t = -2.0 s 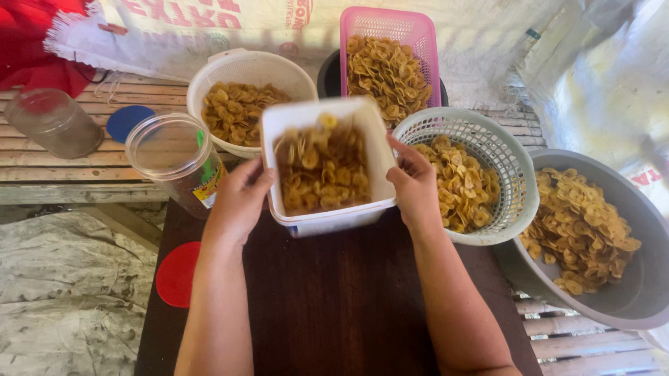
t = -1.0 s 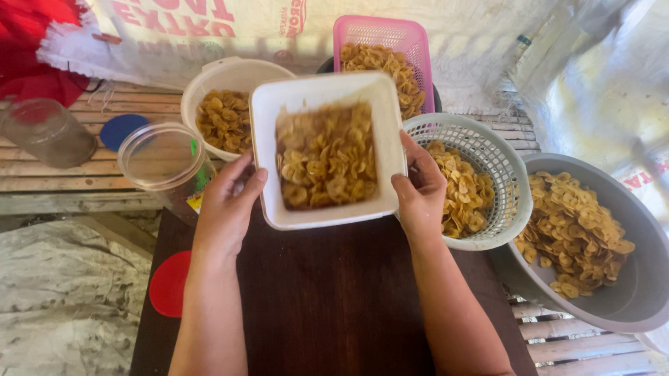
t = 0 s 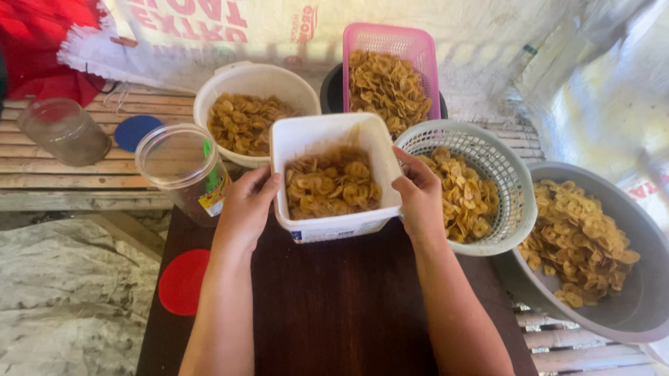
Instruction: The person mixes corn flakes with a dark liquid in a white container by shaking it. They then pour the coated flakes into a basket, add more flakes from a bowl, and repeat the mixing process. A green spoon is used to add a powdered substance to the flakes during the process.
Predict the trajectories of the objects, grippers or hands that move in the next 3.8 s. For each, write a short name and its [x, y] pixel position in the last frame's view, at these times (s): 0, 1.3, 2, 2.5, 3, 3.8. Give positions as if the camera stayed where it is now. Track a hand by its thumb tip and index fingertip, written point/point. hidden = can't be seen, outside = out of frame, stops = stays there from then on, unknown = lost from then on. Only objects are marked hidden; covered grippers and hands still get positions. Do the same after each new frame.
white square plastic tub: [336, 175] [332, 168] [331, 146] [333, 155] [333, 164] [334, 177]
left hand: [281, 176]/[281, 165] [276, 172]/[275, 161] [267, 163]/[262, 144] [271, 165]/[271, 154] [273, 168]/[277, 159] [278, 176]/[278, 169]

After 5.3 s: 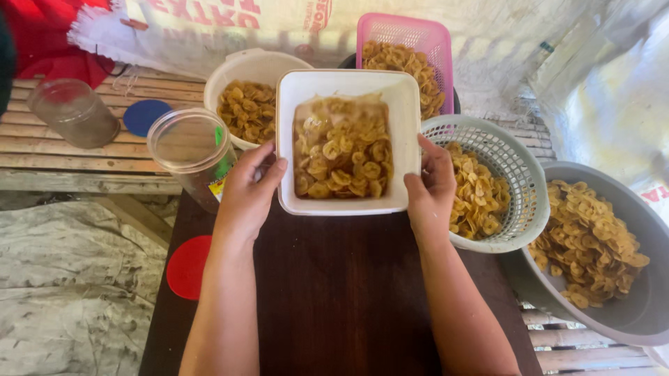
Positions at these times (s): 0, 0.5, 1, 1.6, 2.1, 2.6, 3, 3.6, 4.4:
white square plastic tub: [348, 142] [350, 147] [346, 158] [348, 143] [347, 151] [345, 172] [352, 142] [346, 146] [346, 143]
left hand: [283, 164]/[281, 144] [284, 166]/[279, 149] [287, 168]/[284, 162] [282, 164]/[279, 150] [286, 164]/[285, 155] [289, 171]/[285, 164] [286, 167]/[282, 154] [284, 164]/[279, 150] [280, 167]/[277, 153]
right hand: [409, 180]/[418, 145] [413, 184]/[421, 150] [405, 177]/[409, 143] [410, 177]/[419, 140] [407, 179]/[413, 145] [403, 181]/[403, 148] [411, 180]/[419, 146] stops

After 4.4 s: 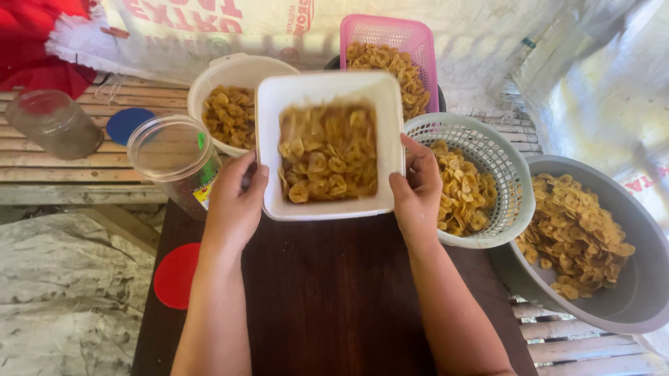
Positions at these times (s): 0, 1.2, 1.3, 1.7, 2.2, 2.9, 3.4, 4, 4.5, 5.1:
white square plastic tub: [330, 145] [329, 167] [331, 162] [333, 141] [331, 151] [330, 182] [327, 174] [331, 173] [328, 177] [327, 161]
left hand: [264, 172]/[261, 158] [273, 172]/[268, 168] [271, 171]/[268, 162] [267, 170]/[261, 152] [264, 175]/[262, 162] [275, 180]/[271, 178] [273, 179]/[271, 172] [276, 179]/[272, 172] [275, 179]/[274, 179] [268, 176]/[262, 169]
right hand: [394, 179]/[403, 144] [387, 180]/[388, 150] [395, 178]/[396, 145] [398, 178]/[409, 145] [395, 179]/[401, 144] [386, 180]/[384, 151] [386, 181]/[384, 152] [389, 179]/[389, 148] [386, 179]/[384, 152] [390, 176]/[392, 143]

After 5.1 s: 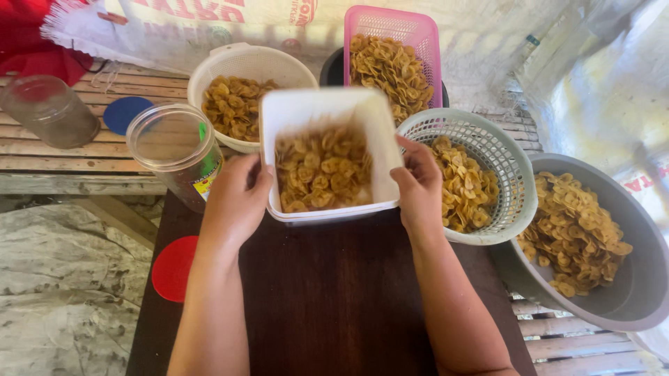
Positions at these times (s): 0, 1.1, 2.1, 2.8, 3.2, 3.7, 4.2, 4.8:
white square plastic tub: [330, 156] [334, 152] [331, 170] [331, 150] [334, 149] [334, 158] [330, 169] [331, 147]

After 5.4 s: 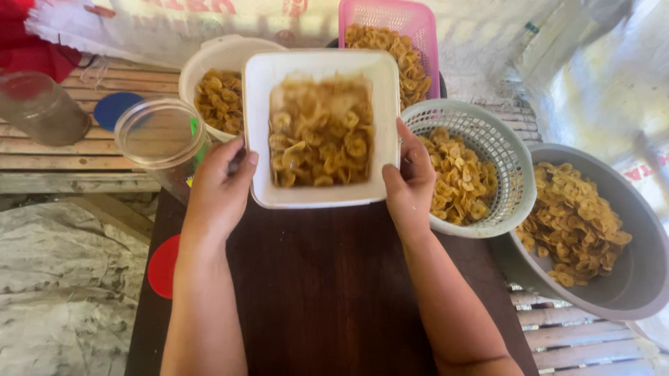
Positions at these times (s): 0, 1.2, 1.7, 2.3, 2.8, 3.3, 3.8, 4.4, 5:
white square plastic tub: [322, 128] [320, 164] [317, 154] [325, 157] [323, 164] [316, 152] [319, 134] [408, 71] [560, 76]
left hand: [255, 155]/[249, 140] [263, 165]/[261, 163] [260, 166]/[259, 163] [267, 164]/[264, 159] [265, 164]/[263, 164] [259, 158]/[263, 154] [257, 154]/[258, 146] [335, 86]/[328, 57] [397, 173]/[390, 150]
right hand: [388, 171]/[400, 128] [379, 173]/[379, 135] [380, 174]/[379, 135] [384, 170]/[384, 133] [382, 171]/[380, 137] [377, 175]/[377, 136] [384, 172]/[390, 130] [472, 99]/[486, 58] [564, 126]/[564, 83]

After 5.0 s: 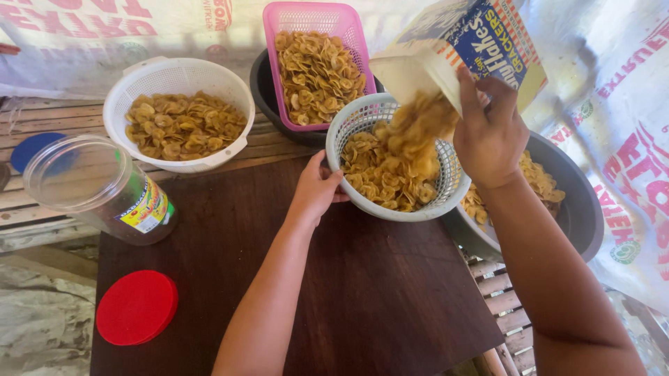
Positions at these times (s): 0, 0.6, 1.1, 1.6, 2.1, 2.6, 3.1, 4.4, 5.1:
white square plastic tub: [462, 61] [469, 80] [468, 82] [466, 81] [466, 81] [399, 78] [251, 186] [272, 230] [272, 230]
pink rectangular basket of chips: [318, 66] [318, 66] [318, 66] [318, 66] [318, 66] [318, 66] [318, 66] [321, 67] [319, 46]
left hand: [341, 171]/[332, 150] [342, 173]/[331, 152] [342, 172]/[330, 152] [341, 173]/[330, 152] [340, 173]/[332, 153] [250, 138]/[220, 106] [180, 196]/[177, 173] [280, 89]/[277, 90] [258, 38]/[255, 24]
right hand: [476, 106]/[465, 67] [488, 127]/[470, 100] [491, 131]/[471, 105] [485, 134]/[473, 105] [489, 135]/[480, 108] [452, 105]/[482, 48] [299, 172]/[298, 150] [366, 72]/[364, 68] [363, 18]/[361, 21]

